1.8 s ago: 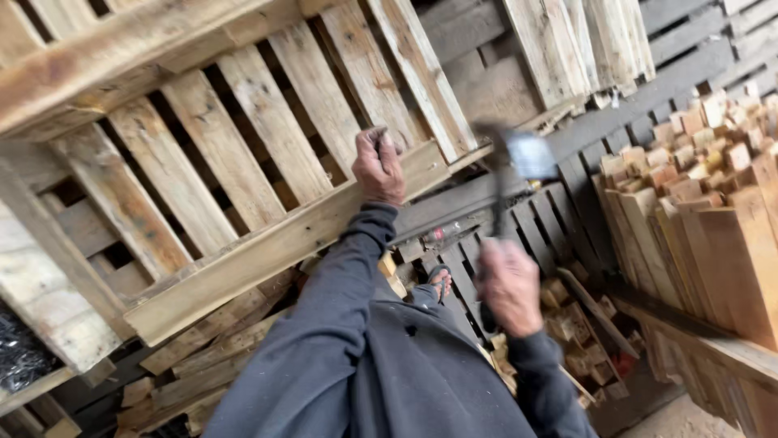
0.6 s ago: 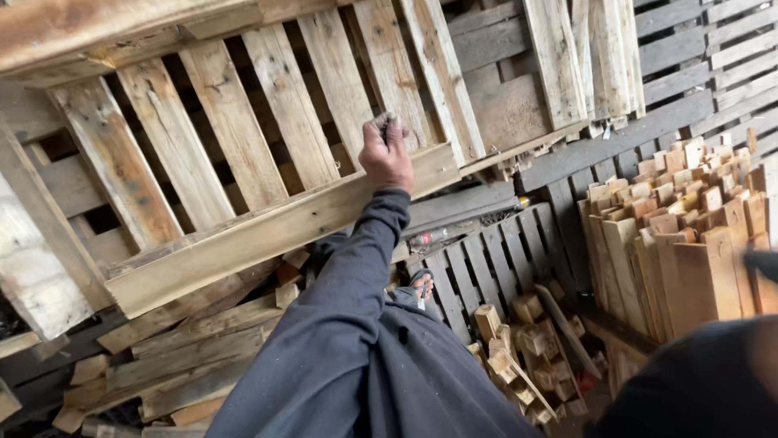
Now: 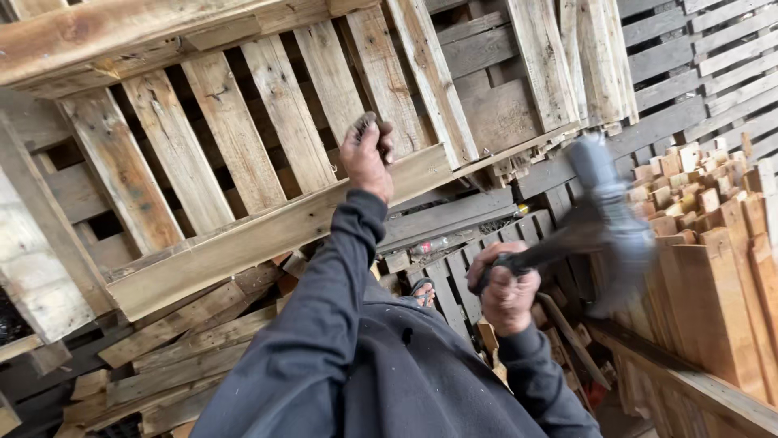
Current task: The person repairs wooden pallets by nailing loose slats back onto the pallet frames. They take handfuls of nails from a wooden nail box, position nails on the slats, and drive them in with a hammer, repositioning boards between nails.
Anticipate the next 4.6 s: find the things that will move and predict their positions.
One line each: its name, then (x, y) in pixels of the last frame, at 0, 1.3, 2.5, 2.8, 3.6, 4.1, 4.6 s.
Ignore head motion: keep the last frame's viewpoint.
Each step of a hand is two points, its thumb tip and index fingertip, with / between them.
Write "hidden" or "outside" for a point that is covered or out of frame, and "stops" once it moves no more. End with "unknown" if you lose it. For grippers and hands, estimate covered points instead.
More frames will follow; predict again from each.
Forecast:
claw hammer: (577, 237) (472, 212) (454, 207) (457, 201) (463, 186) (461, 182) (326, 157)
handful of nails: (371, 124) (402, 169) (359, 120) (353, 116) (349, 119) (331, 118) (234, 253)
left hand: (373, 123)/(374, 118) (416, 171)/(412, 164) (361, 120)/(358, 116) (360, 122)/(350, 107) (354, 107)/(347, 102) (329, 98)/(332, 101) (206, 241)/(213, 239)
right hand: (498, 266)/(483, 266) (465, 274)/(457, 278) (468, 251)/(465, 266) (687, 268)/(639, 264) (473, 239)/(468, 257) (469, 237)/(469, 254) (361, 231)/(366, 228)

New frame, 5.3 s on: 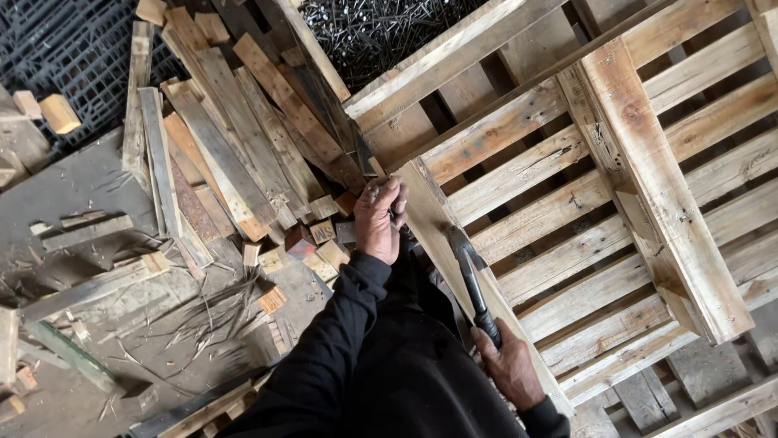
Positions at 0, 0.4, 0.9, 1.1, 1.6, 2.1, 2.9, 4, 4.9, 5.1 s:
claw hammer: (470, 277) (487, 261) (486, 198) (462, 196) (478, 188) (419, 249) (404, 240) (386, 266) (427, 218) (419, 238)
handful of nails: (387, 197) (396, 173) (398, 170) (403, 170) (404, 172) hidden hidden hidden (434, 225) (432, 223)
left hand: (392, 185)/(394, 185) (400, 166)/(400, 162) (409, 157)/(402, 150) (413, 158)/(408, 151) (411, 170)/(407, 163) (437, 207)/(418, 199) (444, 208)/(412, 189) (436, 202)/(427, 187) (447, 199)/(440, 200) (445, 192)/(437, 193)
right hand: (478, 334)/(485, 338) (494, 317)/(495, 317) (493, 274)/(494, 268) (490, 253)/(493, 259) (498, 259)/(499, 263) (481, 286)/(486, 256) (472, 276)/(475, 246) (462, 277)/(465, 252) (485, 259)/(496, 233) (477, 279)/(489, 257)

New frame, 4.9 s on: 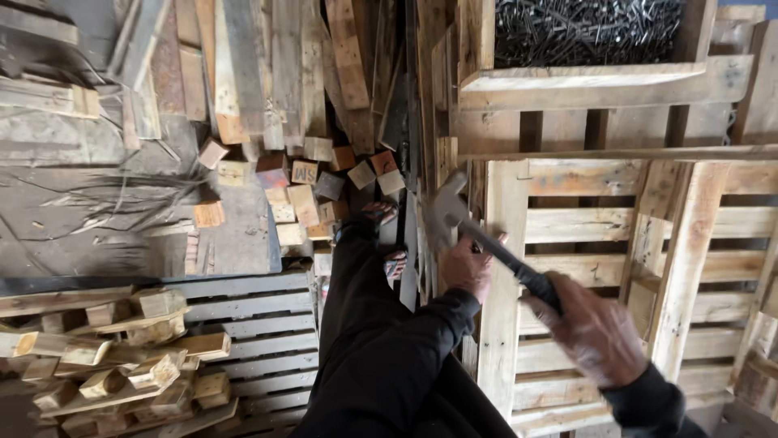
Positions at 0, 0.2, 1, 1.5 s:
claw hammer: (484, 240) (462, 254) outside outside
handful of nails: (475, 247) (475, 244) (474, 232) (470, 226)
left hand: (508, 231)/(488, 226) (509, 225)/(487, 218) (487, 211)/(473, 224) (472, 216)/(466, 227)
right hand: (529, 307)/(544, 286) (509, 320)/(521, 303) (769, 428)/(733, 366) (777, 380)/(717, 346)

